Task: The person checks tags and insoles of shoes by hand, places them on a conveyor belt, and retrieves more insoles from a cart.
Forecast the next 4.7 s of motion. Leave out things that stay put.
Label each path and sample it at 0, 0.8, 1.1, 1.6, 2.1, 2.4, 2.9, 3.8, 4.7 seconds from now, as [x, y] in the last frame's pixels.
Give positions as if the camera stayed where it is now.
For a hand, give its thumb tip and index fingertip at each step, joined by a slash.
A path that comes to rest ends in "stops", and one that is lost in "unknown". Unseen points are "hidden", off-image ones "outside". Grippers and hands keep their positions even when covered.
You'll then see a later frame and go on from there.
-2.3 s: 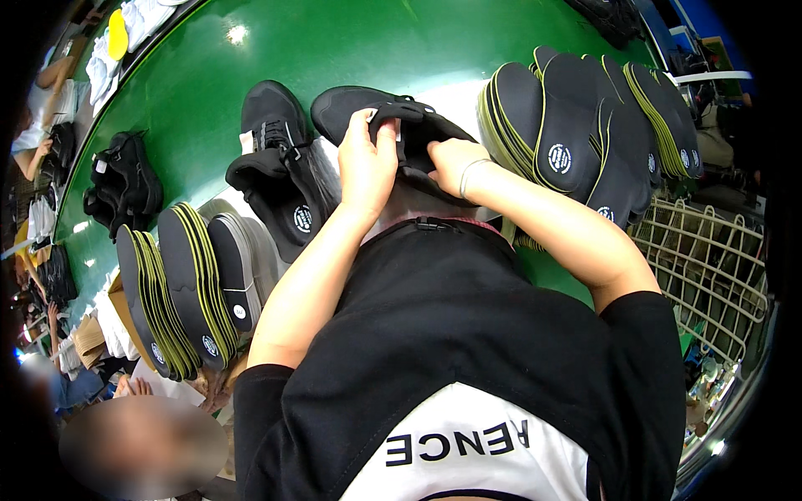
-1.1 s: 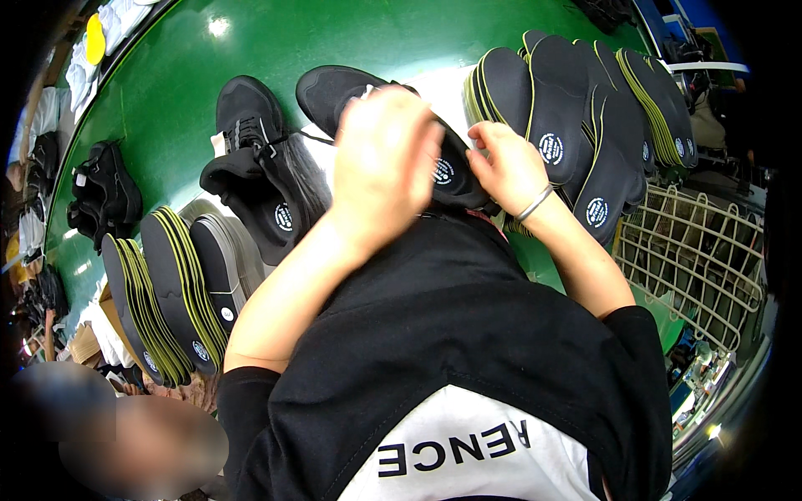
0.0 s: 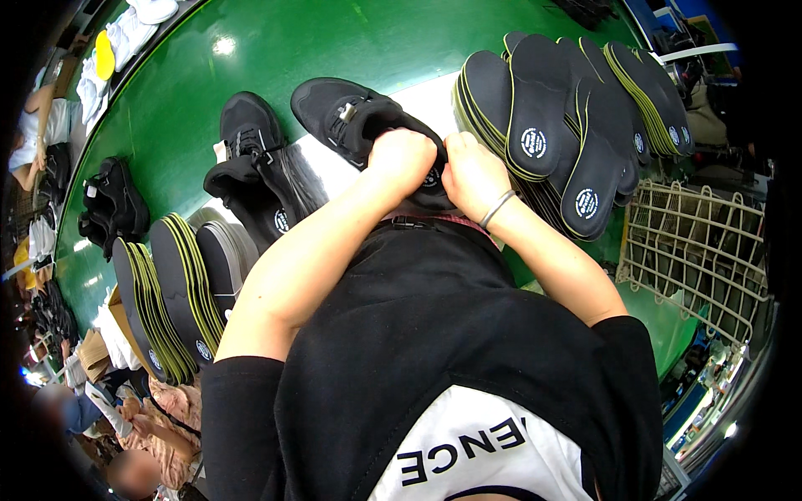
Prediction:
left hand: [416, 158]/[411, 159] [389, 154]/[361, 107] [381, 147]/[357, 106] [385, 138]/[363, 108] [380, 127]/[370, 113] [381, 130]/[372, 114] [355, 112]/[353, 105] [349, 104]/[360, 104] [351, 105]/[359, 104]
right hand: [450, 167]/[453, 150] [438, 190]/[429, 162] [447, 224]/[453, 200] [417, 187]/[412, 167] [353, 151]/[346, 132] [353, 142]/[346, 122] unknown

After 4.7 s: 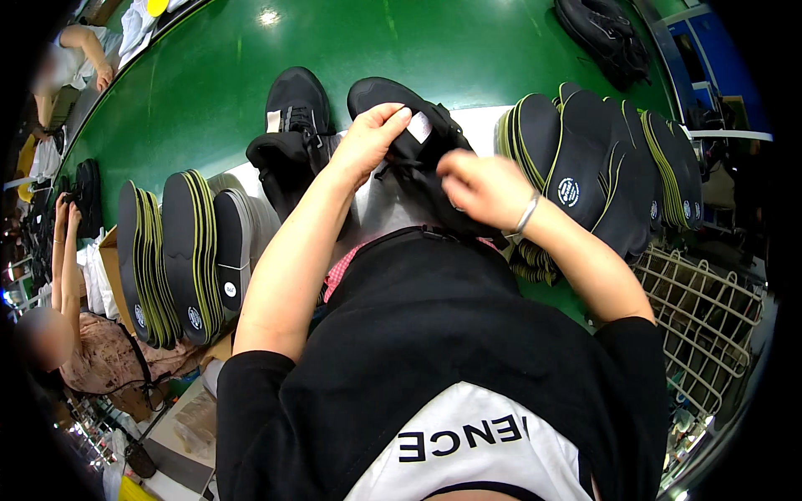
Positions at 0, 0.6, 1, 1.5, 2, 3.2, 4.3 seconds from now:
black sneaker: [422, 150] [429, 153] [429, 152] [434, 149] [436, 148] [354, 132] [260, 61]
black sneaker: [293, 140] [293, 140] [293, 140] [294, 164] [307, 160] [293, 144] [198, 102]
black sneaker: [599, 45] [599, 45] [599, 45] [599, 45] [599, 45] [599, 45] [581, 29]
left hand: [409, 112]/[415, 112] [419, 137]/[407, 105] [417, 138]/[407, 105] [291, 158]/[282, 121] [294, 109]/[289, 113] [313, 135]/[295, 148] [398, 179]/[394, 160]
right hand: [453, 201]/[452, 184] [436, 112]/[429, 115] [437, 112]/[428, 114] [443, 115]/[434, 113] [448, 115]/[438, 112] [382, 120]/[390, 97] [595, 74]/[619, 61]

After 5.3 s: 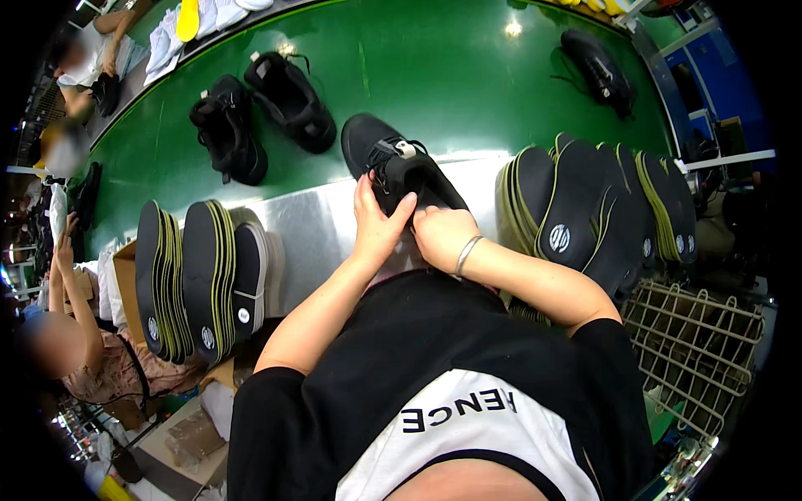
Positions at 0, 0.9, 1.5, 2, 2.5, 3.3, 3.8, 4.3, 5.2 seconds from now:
black sneaker: [399, 169] [405, 194] stops
left hand: [412, 198]/[369, 168] [396, 172]/[389, 162] [390, 157]/[391, 156] [386, 157]/[384, 156] [238, 251]/[227, 243] [359, 294]/[353, 289] [379, 369]/[378, 367] [413, 368]/[417, 367] [399, 302]/[401, 297]
right hand: [424, 233]/[427, 224] [416, 178]/[416, 158] [416, 151]/[412, 161] [414, 154]/[412, 156] [430, 152]/[422, 148] [444, 141]/[439, 137] [406, 192]/[401, 161] [403, 334]/[404, 329] [338, 276]/[332, 274]

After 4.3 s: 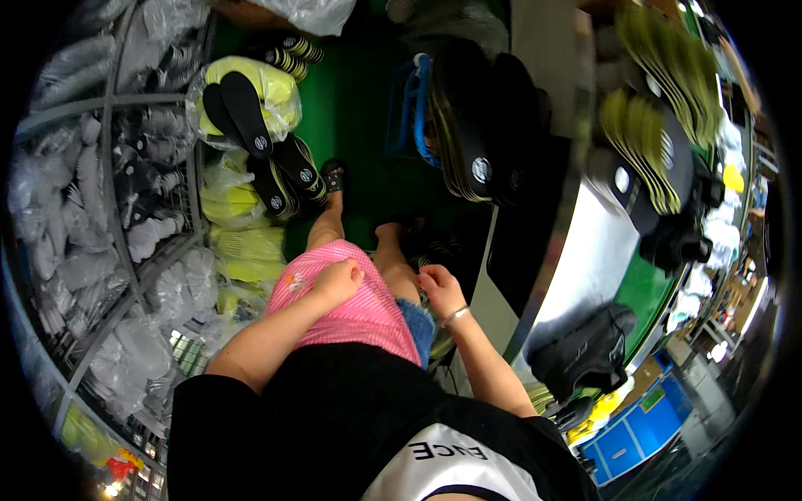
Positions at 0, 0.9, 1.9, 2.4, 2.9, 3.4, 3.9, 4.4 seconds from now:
black insole with yellow underside: hidden [431, 106] [397, 205] [390, 213] [352, 295] [525, 309] [581, 407] [571, 425]
black insole with yellow underside: hidden [456, 102] [465, 107] [452, 141] [376, 270] [581, 404] [526, 469] [513, 452]
left hand: [360, 271]/[356, 271] [422, 235]/[423, 235] [407, 225]/[406, 221] [394, 242]/[390, 232] [356, 293]/[364, 296] [437, 362]/[455, 347] [529, 428]/[537, 416] [526, 443]/[533, 430]
right hand: [423, 274]/[422, 270] [442, 143]/[446, 138] [466, 158]/[472, 152] [455, 177]/[460, 168] [383, 313]/[388, 305] [538, 496]/[547, 478] [506, 483]/[506, 485] [533, 481]/[534, 477]

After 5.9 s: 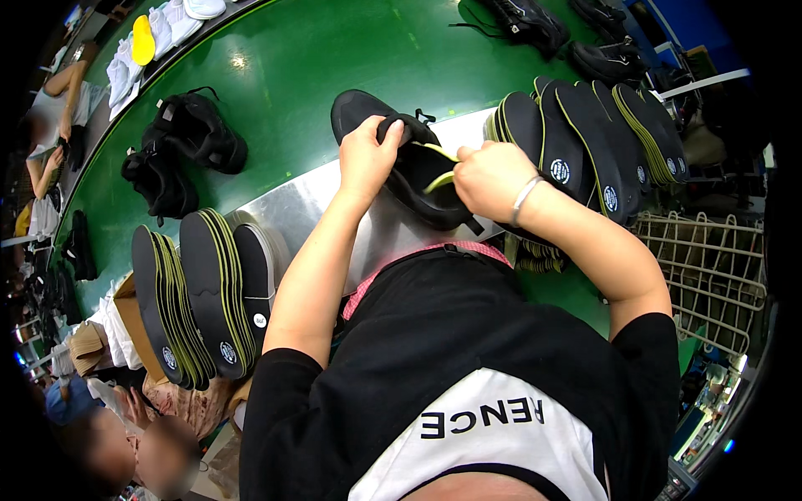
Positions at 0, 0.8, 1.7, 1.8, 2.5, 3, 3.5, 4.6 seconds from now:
black sneaker: [401, 157] [405, 154] [407, 153] [405, 153] [404, 155] [339, 174] [315, 207] [312, 213]
black sneaker: [526, 21] [526, 21] [526, 21] [526, 21] [526, 21] [526, 21] [502, 20] [458, 50]
black insole with yellow underside: [436, 169] [436, 177] hidden hidden [429, 178] [366, 182] hidden hidden
left hand: [402, 124]/[391, 122] [400, 120]/[389, 120] [404, 120]/[396, 121] [404, 119]/[396, 119] [401, 122]/[394, 121] [304, 152]/[299, 149] [318, 228]/[281, 218] [315, 236]/[277, 224]
right hand: [469, 192]/[474, 188] [473, 211]/[487, 204] [443, 196]/[443, 193] [438, 191]/[438, 188] [458, 227]/[460, 216] [526, 54]/[533, 48] [524, 50]/[552, 41] [561, 67]/[562, 47]

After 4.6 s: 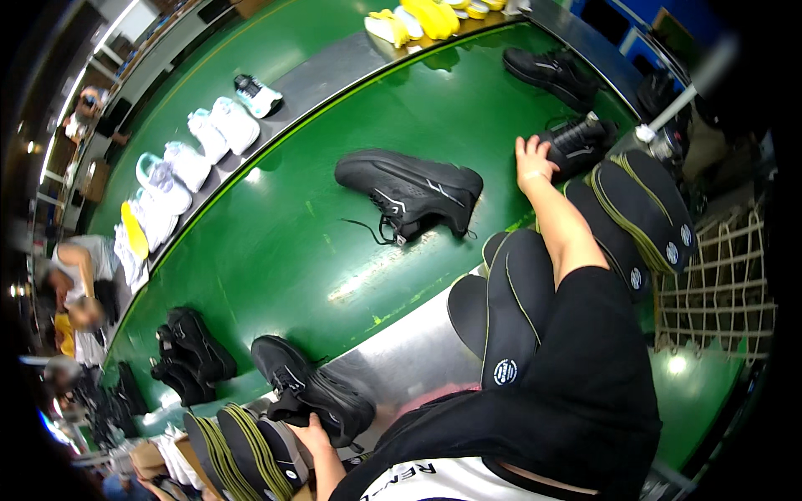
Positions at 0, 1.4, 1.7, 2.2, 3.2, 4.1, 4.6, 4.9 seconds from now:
black sneaker: [313, 391] [273, 409] stops
black sneaker: [411, 192] [393, 347] [394, 340] [393, 353] [372, 378] [325, 417] [325, 417] [362, 402]
black insole with yellow underside: [516, 307] [516, 307] [516, 307] [516, 307] [532, 314] [412, 346] [412, 384] [495, 383]
black sneaker: [576, 144] [493, 197] stops
left hand: [315, 416]/[284, 408] [374, 394]/[336, 369] [389, 378]/[366, 362] [359, 349]/[361, 339] [345, 370]/[345, 359] [375, 426]/[390, 408] [375, 432]/[374, 410] [383, 410]/[330, 382]
right hand: [527, 166]/[522, 138] [412, 383]/[412, 362] [412, 382]/[419, 336] [374, 348]/[373, 343] [449, 360]/[459, 331] [414, 439]/[426, 419] [397, 450]/[409, 438] [453, 455]/[455, 452]

